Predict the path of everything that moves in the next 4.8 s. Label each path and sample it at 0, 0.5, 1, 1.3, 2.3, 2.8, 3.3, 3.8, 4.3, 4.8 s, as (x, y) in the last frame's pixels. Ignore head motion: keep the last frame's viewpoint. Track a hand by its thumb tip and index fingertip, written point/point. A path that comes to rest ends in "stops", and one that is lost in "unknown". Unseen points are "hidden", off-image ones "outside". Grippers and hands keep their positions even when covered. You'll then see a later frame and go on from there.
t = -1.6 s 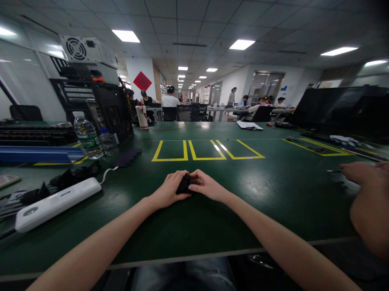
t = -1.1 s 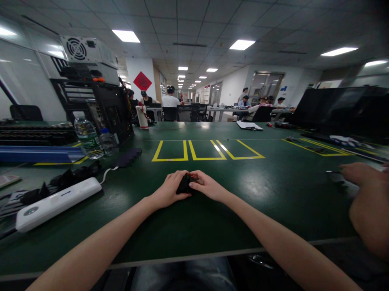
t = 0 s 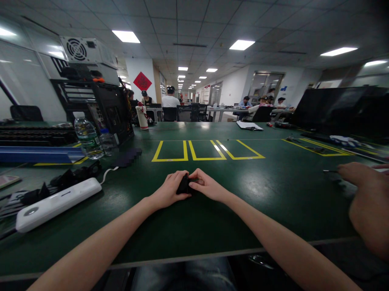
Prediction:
black computer mouse: (184, 184) (184, 184) (184, 184) (184, 184) (179, 178) (99, 212) (110, 205) (188, 183) stops
right hand: (191, 185)/(190, 179) (191, 191)/(190, 180) (191, 189)/(189, 179) (191, 189)/(191, 180) (192, 190)/(192, 177) (96, 229)/(111, 197) (113, 211)/(118, 193) (192, 188)/(193, 178) (191, 183)/(192, 179) (191, 189)/(191, 179)

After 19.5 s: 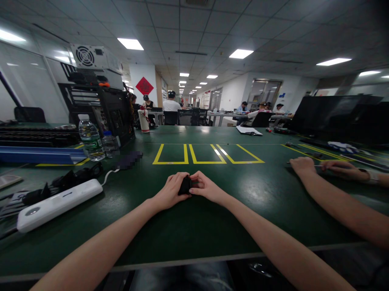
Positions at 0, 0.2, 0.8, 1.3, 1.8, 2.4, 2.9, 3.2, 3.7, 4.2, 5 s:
right hand: (191, 191)/(190, 181) (192, 187)/(191, 181) (192, 185)/(190, 180) (191, 188)/(191, 181) (191, 190)/(191, 181) (191, 191)/(192, 181) (191, 191)/(190, 180) (191, 183)/(189, 179) (191, 184)/(190, 180) stops

